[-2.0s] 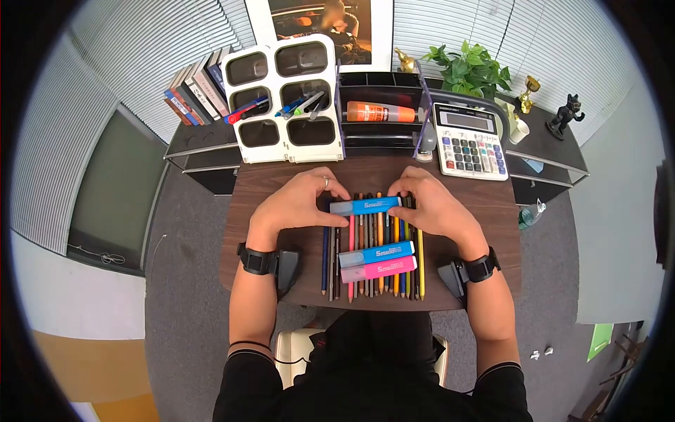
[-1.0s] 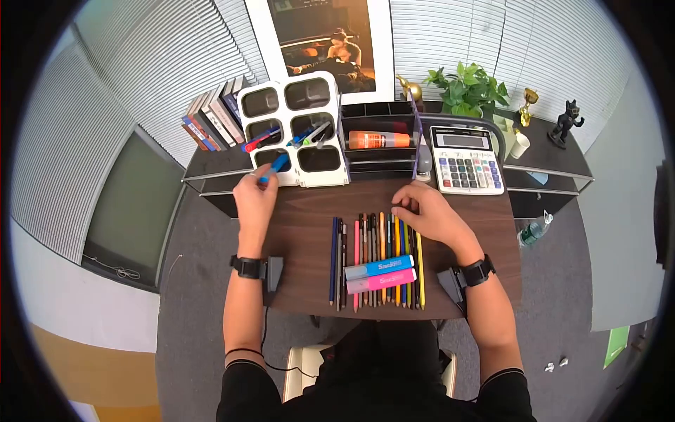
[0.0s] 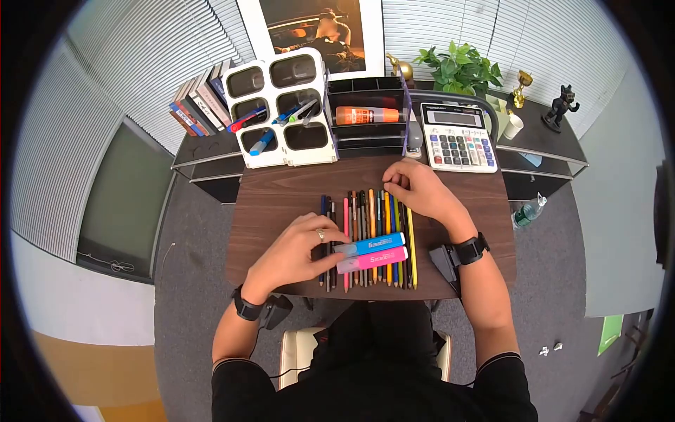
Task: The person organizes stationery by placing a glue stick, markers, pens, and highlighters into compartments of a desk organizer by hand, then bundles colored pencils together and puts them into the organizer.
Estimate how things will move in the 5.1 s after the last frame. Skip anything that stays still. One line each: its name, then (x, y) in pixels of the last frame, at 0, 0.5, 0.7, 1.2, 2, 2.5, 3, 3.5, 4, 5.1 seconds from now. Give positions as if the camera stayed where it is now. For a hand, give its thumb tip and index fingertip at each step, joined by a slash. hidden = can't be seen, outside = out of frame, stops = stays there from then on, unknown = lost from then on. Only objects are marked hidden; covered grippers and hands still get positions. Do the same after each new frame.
blue highlighter: (370, 245) (372, 234) (368, 218) (250, 160) (262, 147) (262, 151) (267, 145) stops
pink highlighter: (372, 260) (372, 260) (372, 260) (372, 260) (372, 260) (372, 260) (372, 259) (311, 204) (250, 148) (260, 142)
left hand: (338, 257)/(345, 241) (346, 239)/(355, 225) (339, 229)/(348, 215) (243, 172)/(235, 165) (273, 151)/(265, 141) (273, 152)/(265, 141) (347, 276)/(353, 254) (293, 219)/(290, 203) (248, 152)/(239, 146) (266, 141)/(257, 131)

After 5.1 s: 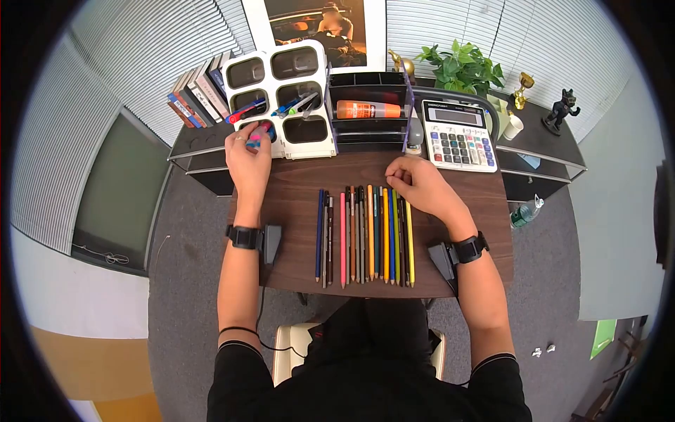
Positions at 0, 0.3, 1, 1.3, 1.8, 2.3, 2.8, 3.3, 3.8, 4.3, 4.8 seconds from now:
bunch of colored pencils: (365, 235) (365, 235) (365, 235) (365, 235) (367, 236) (366, 233) (368, 228) (370, 226) (369, 227) (377, 220) (380, 212)
left hand: (265, 133)/(256, 123) (307, 222)/(305, 189) (327, 295)/(315, 230) (340, 293)/(317, 225) (347, 297)/(327, 218) (357, 291)/(345, 221) (368, 283)/(350, 216) (329, 289)/(323, 224) (335, 283)/(328, 227) (360, 275)/(343, 231) (346, 259)/(348, 239)
right hand: (391, 180)/(393, 177) (392, 179)/(393, 174) (404, 239)/(421, 239) (398, 244)/(418, 232) (386, 299)/(404, 217) (376, 290)/(399, 216) (376, 282)/(394, 212) (388, 281)/(401, 208) (407, 278)/(402, 211) (386, 234)/(398, 184) (372, 257)/(386, 184)

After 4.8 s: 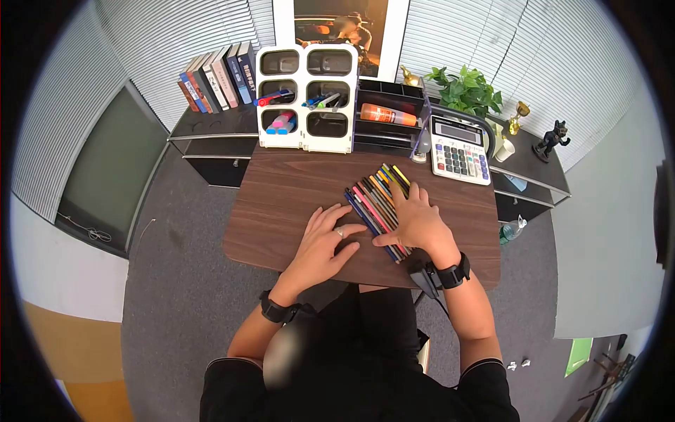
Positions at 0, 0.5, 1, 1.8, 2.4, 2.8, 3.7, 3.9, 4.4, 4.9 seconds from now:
bunch of colored pencils: (386, 209) (385, 208) (386, 207) (385, 209) (385, 207) (385, 207) (385, 205) (384, 204) (384, 198) (394, 182)
left hand: (356, 246)/(360, 228) (336, 229)/(335, 210) (337, 214)/(334, 202) (349, 222)/(341, 201) (351, 223)/(342, 199) (350, 224)/(342, 199) (349, 224)/(338, 192) (348, 225)/(335, 190) (348, 225)/(326, 184) (350, 226)/(333, 188)
right hand: (378, 248)/(396, 183) (386, 242)/(389, 185) (388, 239)/(395, 205) (392, 241)/(381, 182) (393, 240)/(381, 174) (392, 238)/(381, 174) (386, 223)/(377, 177) (386, 219)/(379, 185) (385, 206)/(378, 193) (366, 192)/(371, 188)

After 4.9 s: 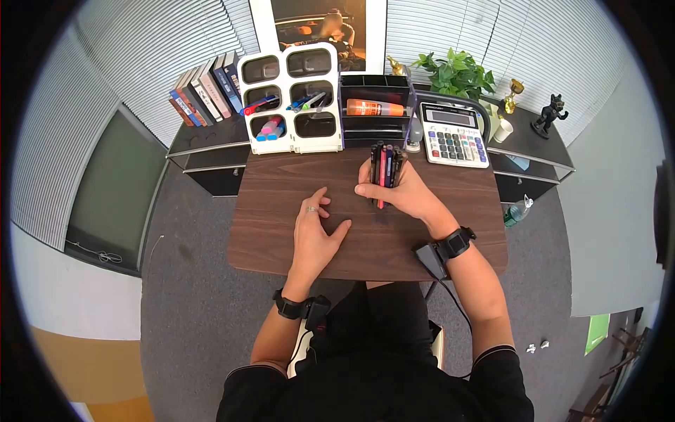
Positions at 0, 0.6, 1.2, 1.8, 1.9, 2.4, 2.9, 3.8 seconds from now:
bunch of colored pencils: (385, 175) (395, 174) (391, 180) (394, 187) (399, 190) (407, 191) (405, 179) (315, 152)
left hand: (347, 224)/(326, 188) (367, 224)/(355, 182) (399, 208)/(397, 178) (404, 225)/(401, 195) (402, 234)/(403, 206) (409, 234)/(400, 219) (407, 222)/(398, 214) (329, 160)/(321, 167)
right hand: (357, 188)/(362, 184) (363, 194)/(368, 181) (362, 191)/(375, 181) (368, 204)/(368, 184) (372, 217)/(367, 194) (375, 209)/(390, 209) (401, 151)/(401, 171) (373, 174)/(367, 181)

